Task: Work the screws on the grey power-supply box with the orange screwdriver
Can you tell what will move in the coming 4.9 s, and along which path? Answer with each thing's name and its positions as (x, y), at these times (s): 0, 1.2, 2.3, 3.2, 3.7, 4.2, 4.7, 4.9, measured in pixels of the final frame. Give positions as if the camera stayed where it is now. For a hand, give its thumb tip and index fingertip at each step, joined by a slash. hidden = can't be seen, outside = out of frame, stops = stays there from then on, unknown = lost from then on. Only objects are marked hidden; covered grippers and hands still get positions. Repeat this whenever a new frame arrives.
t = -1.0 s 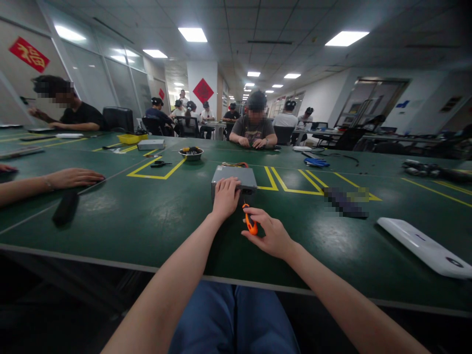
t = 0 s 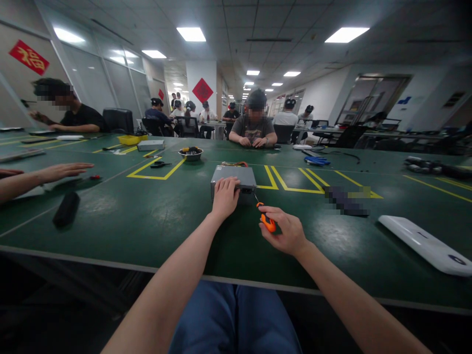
orange screwdriver: (264, 215) (263, 218) (259, 220) (256, 221) stops
right hand: (262, 226)/(264, 220) (259, 234)/(262, 222) (256, 240)/(256, 222) (254, 240)/(253, 228) (253, 241)/(250, 227) (252, 240)/(248, 227) (252, 239)/(246, 227) (252, 239)/(251, 228)

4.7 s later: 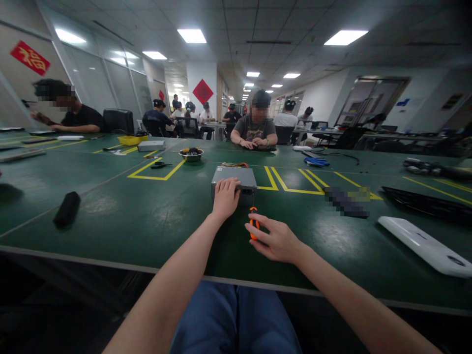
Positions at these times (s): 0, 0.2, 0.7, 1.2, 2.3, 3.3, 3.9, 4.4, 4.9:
orange screwdriver: (254, 221) (255, 223) (251, 222) (249, 220) (244, 220) (247, 218) stops
right hand: (253, 240)/(247, 228) (252, 239)/(251, 228) (251, 240)/(250, 228) (248, 240)/(247, 227) (242, 238)/(240, 225) (242, 236)/(242, 225) (243, 236)/(244, 224) (244, 235)/(244, 221) (245, 235)/(243, 219)

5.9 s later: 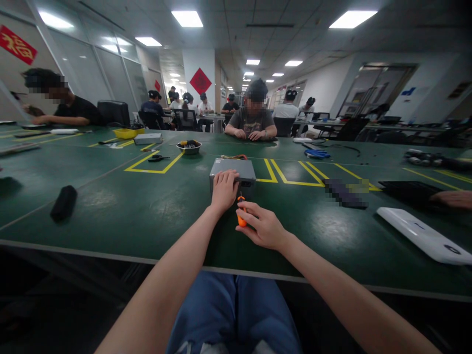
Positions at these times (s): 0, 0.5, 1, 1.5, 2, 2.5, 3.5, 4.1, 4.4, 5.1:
orange screwdriver: (241, 210) (243, 210) (244, 209) (247, 210) (246, 210) (263, 209) (262, 209) (259, 209) stops
right hand: (239, 228)/(237, 215) (239, 227)/(240, 215) (239, 228)/(242, 216) (241, 226)/(243, 211) (240, 228)/(241, 210) (260, 221)/(255, 209) (259, 219)/(255, 210) (254, 223)/(257, 209) (256, 223)/(250, 208) (252, 225)/(257, 213)

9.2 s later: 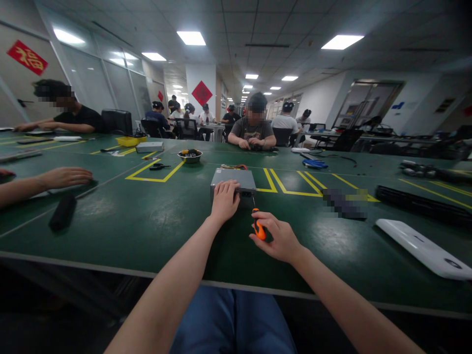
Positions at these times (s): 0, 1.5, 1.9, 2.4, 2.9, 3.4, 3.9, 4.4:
orange screwdriver: (258, 222) (259, 222) (261, 222) (259, 222) (264, 218) (265, 217) (252, 222) (249, 222)
right hand: (253, 237)/(255, 226) (258, 241)/(252, 222) (257, 239)/(259, 223) (256, 240)/(256, 222) (261, 234)/(261, 217) (259, 223)/(258, 219) (248, 228)/(245, 223) (243, 236)/(241, 222)

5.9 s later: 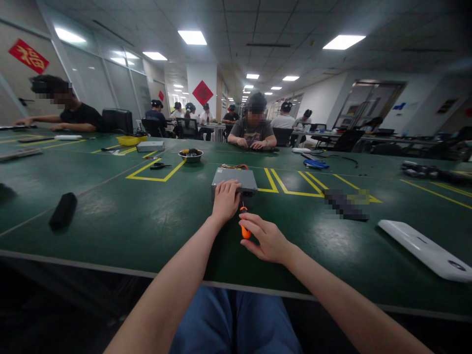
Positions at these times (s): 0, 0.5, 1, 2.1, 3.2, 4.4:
right hand: (243, 241)/(239, 225) (242, 244)/(240, 227) (241, 244)/(237, 228) (244, 238)/(238, 230) (247, 231)/(248, 227) (247, 233)/(239, 225)

